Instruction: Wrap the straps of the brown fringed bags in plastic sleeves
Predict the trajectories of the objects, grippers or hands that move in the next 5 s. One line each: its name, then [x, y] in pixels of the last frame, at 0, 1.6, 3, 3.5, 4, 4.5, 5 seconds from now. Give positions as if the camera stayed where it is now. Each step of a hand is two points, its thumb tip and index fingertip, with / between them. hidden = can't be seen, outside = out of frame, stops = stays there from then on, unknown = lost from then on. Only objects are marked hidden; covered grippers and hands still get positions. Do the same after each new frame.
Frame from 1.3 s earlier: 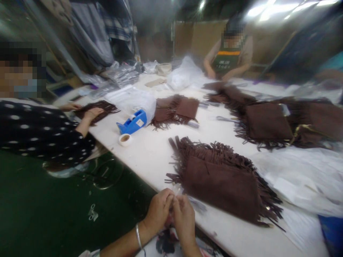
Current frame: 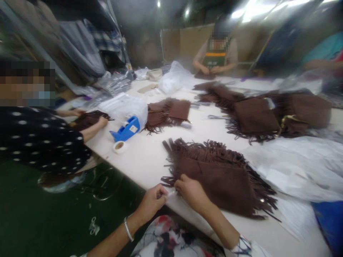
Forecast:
strap in clear plastic sleeve: [169, 195] [171, 195] hidden hidden [170, 203] [162, 214] [165, 211]
right hand: [179, 187]/[178, 190] [179, 192]/[177, 193] outside outside unknown

